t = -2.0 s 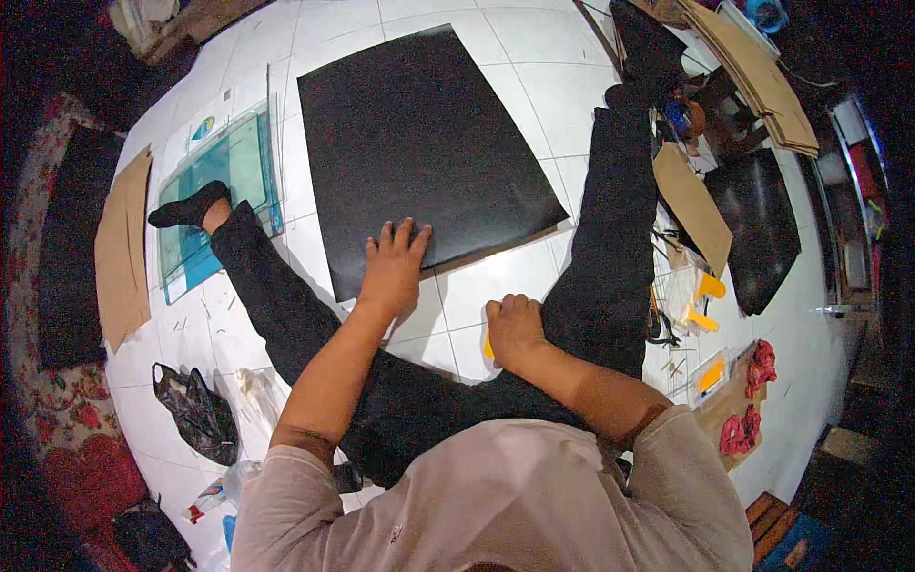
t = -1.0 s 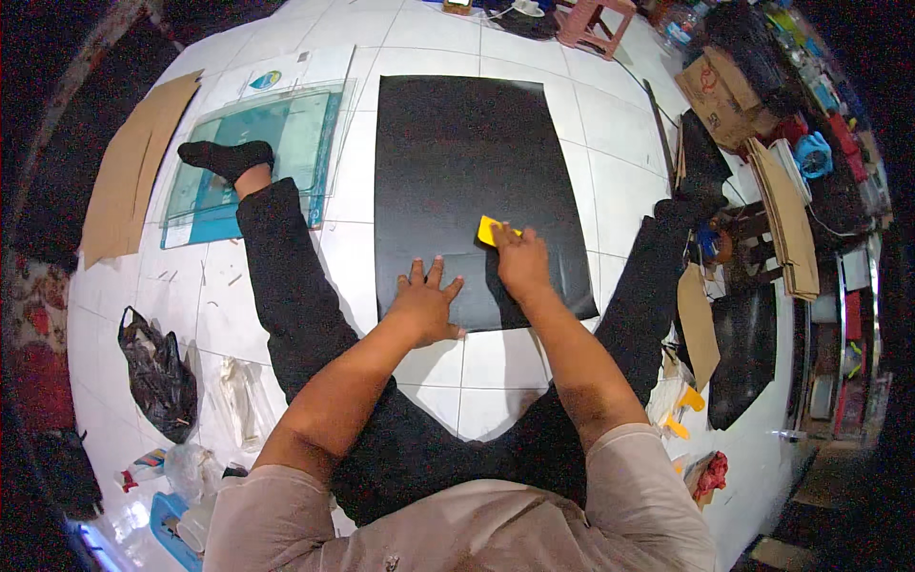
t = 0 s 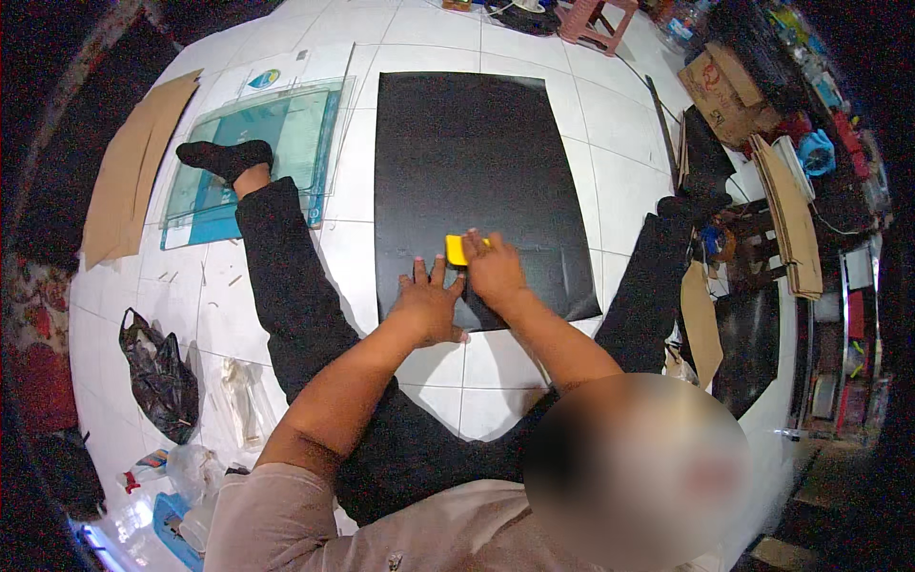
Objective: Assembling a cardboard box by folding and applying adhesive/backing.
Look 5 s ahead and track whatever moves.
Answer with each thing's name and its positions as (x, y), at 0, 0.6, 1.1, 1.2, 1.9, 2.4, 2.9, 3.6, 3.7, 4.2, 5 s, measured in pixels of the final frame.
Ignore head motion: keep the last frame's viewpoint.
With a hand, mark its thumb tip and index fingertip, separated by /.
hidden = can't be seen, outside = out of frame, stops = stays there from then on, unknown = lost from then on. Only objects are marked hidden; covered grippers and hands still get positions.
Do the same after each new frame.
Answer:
large black-faced cardboard sheet: (478, 193) (478, 193) (482, 195) (482, 196) (473, 198) (476, 197) (481, 196) (481, 196) (490, 190) (552, 167) (567, 121)
yellow plastic squeegee: (460, 250) (488, 231) (485, 301) (464, 321) (558, 233) (534, 205) (484, 313) (497, 413) stops
left hand: (464, 336)/(460, 277) (466, 334)/(460, 274) (449, 307)/(443, 260) (447, 303)/(442, 259) (413, 244)/(376, 215) (402, 218)/(365, 209) (399, 202)/(397, 210) (410, 200)/(396, 217) (435, 186)/(420, 203) (510, 159)/(555, 170) (350, 251)/(386, 244)
right hand: (474, 260)/(473, 234) (502, 244)/(501, 223) (501, 316)/(498, 287) (485, 333)/(478, 304) (562, 249)/(570, 236) (544, 218)/(548, 205) (505, 329)/(493, 302) (524, 360)/(549, 320) (521, 329)/(544, 281) (559, 185)/(585, 154) (793, 121)/(761, 79)

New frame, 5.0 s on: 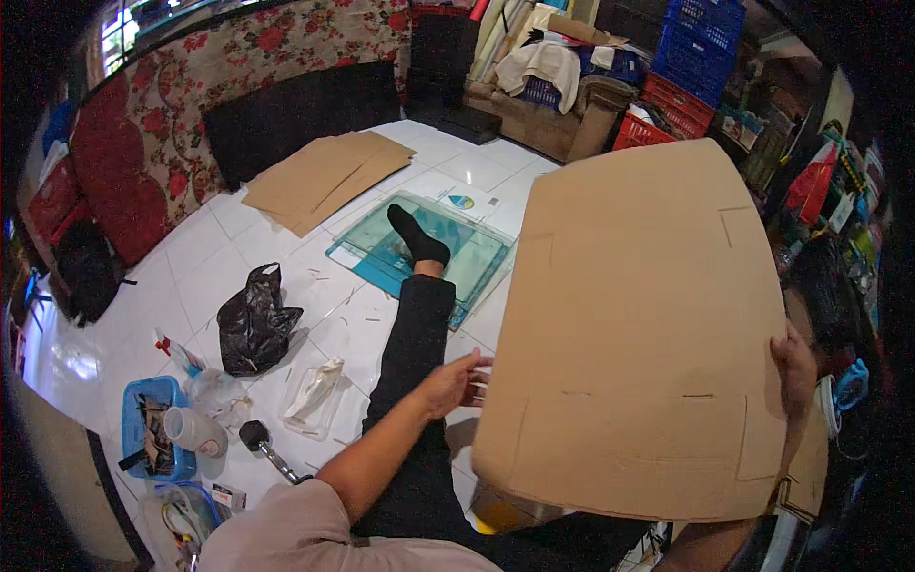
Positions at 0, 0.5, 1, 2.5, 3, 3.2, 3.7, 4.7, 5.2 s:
large black-faced cardboard sheet: (640, 336) (465, 375) (415, 363) (376, 175) stops
folded brown backing paper: (688, 522) (688, 522) (688, 522) (688, 522) (688, 522) (688, 522) (688, 522) (683, 470) (555, 447)
left hand: (475, 353)/(493, 364) (348, 374)/(361, 348) (326, 387)/(320, 366) (229, 222)/(235, 224) (397, 344)/(401, 327) (411, 351)/(411, 328) (407, 352)/(405, 332) (515, 402)/(512, 399) (509, 437)/(510, 435)
right hand: (775, 340)/(765, 315) (561, 420)/(555, 409) (495, 427)/(487, 434) (444, 212)/(448, 206) (563, 411)/(548, 414) (567, 419)/(552, 421) (655, 451)/(651, 447) (641, 477)/(635, 483) (545, 464)/(537, 471)

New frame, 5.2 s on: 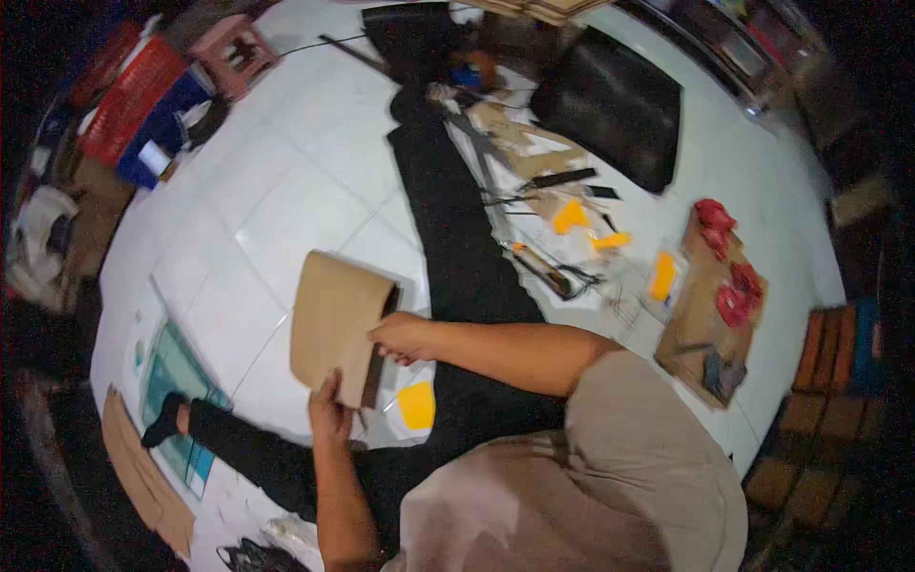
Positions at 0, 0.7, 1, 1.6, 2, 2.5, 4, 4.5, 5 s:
folded brown backing paper: (340, 326) (288, 364) (297, 358) (337, 325) (327, 337) (327, 327) (354, 367) stops
gray rag: (722, 376) (722, 376) (686, 365) (705, 229) (300, 347) (294, 359) (312, 281) (349, 273) (327, 280)
left hand: (326, 374)/(330, 361) (276, 421)/(273, 412) (285, 417)/(284, 410) (351, 397)/(340, 401) (354, 401)/(314, 394) (365, 396)/(306, 385) (347, 353)/(317, 317) (350, 352)/(319, 311) (349, 356)/(309, 299)
right hand: (362, 336)/(370, 345) (679, 244)/(674, 245) (682, 359)/(687, 359) (707, 212)/(713, 208) (346, 320)/(328, 297) (336, 370)/(324, 370) (321, 302)/(317, 280) (346, 288)/(353, 275) (330, 296)/(334, 284)

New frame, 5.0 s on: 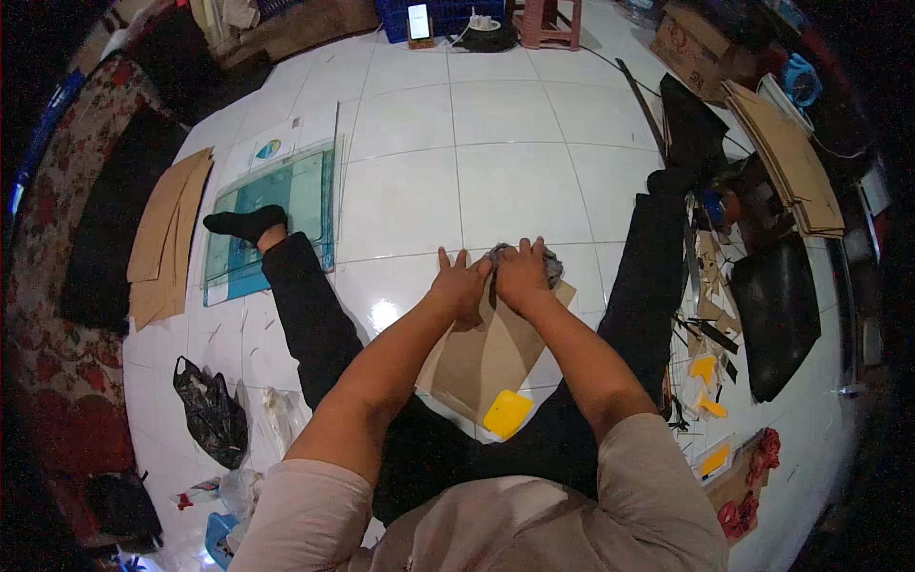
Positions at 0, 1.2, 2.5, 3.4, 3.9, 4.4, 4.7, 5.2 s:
folded brown backing paper: (493, 343) (493, 343) (493, 343) (474, 298) (504, 319) (510, 317) (576, 310) (785, 204)
gray rag: (526, 262) (573, 294) hidden (691, 542) stops
left hand: (476, 328)/(485, 258) (476, 327)/(492, 258) (472, 322)/(454, 270) (431, 282)/(433, 251) (457, 293)/(456, 263) (469, 320)/(468, 298) (462, 316)/(465, 311) (459, 310)/(460, 305)
right hand: (505, 272)/(511, 265) (549, 306)/(555, 297) (746, 522)/(749, 505) (521, 369)/(533, 356) (554, 352)/(536, 343) (542, 353)/(532, 354) (629, 335)/(632, 335) (821, 260)/(820, 254)

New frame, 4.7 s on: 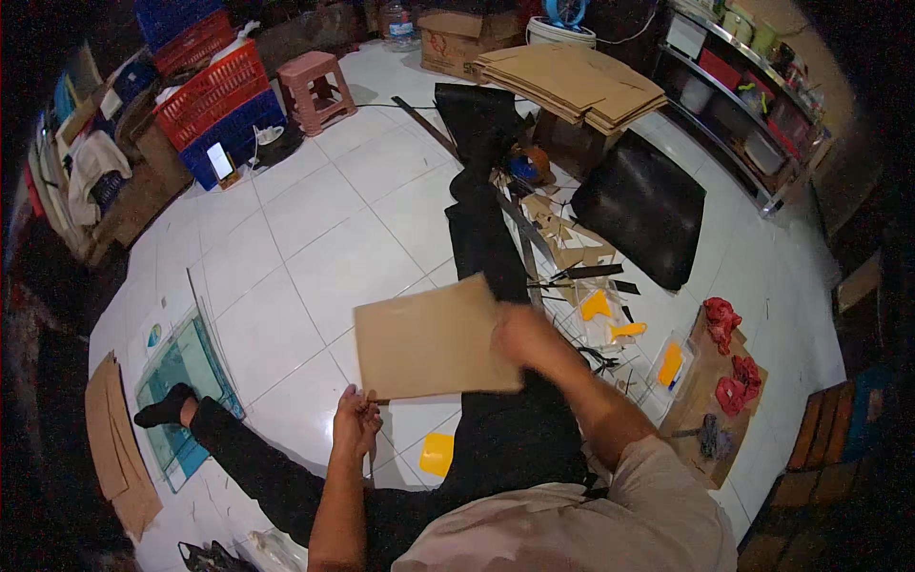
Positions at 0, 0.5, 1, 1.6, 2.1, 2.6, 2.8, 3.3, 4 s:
folded brown backing paper: (436, 340) (560, 124) (631, 86) (619, 105) (614, 94) (598, 85) stops
left hand: (357, 399)/(359, 394) (351, 396)/(353, 391) (348, 400)/(352, 395) (336, 405)/(347, 397) (334, 404)/(348, 398) (332, 406)/(345, 402) (336, 404)/(348, 400) (335, 403)/(348, 396) (327, 383)/(353, 371)
right hand: (494, 331)/(500, 328) (639, 138)/(637, 134) (654, 139)/(654, 139) (660, 128)/(663, 129) (650, 129)/(652, 129) (644, 104)/(644, 105) (651, 132)/(646, 132) (495, 281)/(483, 275) (447, 343)/(452, 337)

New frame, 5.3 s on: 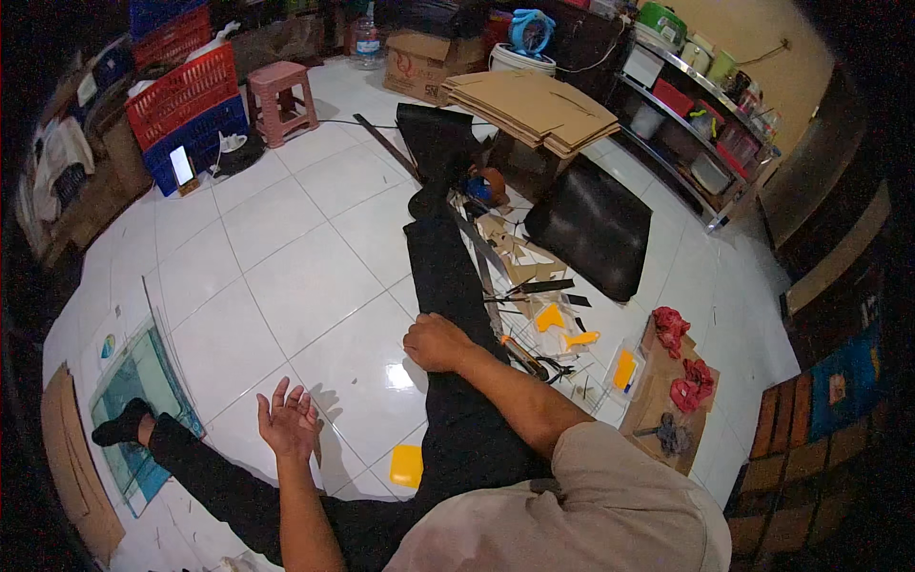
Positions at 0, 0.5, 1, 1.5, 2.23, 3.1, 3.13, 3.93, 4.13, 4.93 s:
black vinyl sheet with brown backing: (592, 225) (592, 225) (592, 225) (592, 225) (592, 225) (599, 231) (596, 231) (607, 212) (636, 204) (555, 121)
left hand: (257, 394)/(286, 380) (257, 395)/(286, 380) (257, 393)/(287, 380) (265, 392)/(289, 382) (290, 413)/(282, 409) (298, 412)/(293, 406) (297, 413)/(291, 407) (294, 409)/(289, 405) (298, 400)/(295, 396) (311, 380)/(315, 369)
right hand: (411, 350)/(417, 348) (413, 349)/(414, 345) (417, 346)/(414, 342) (409, 346)/(413, 344) (517, 233)/(521, 238) (544, 234)/(550, 233) (546, 232)/(551, 233) (599, 206)/(608, 220) (644, 173)/(645, 190) outside

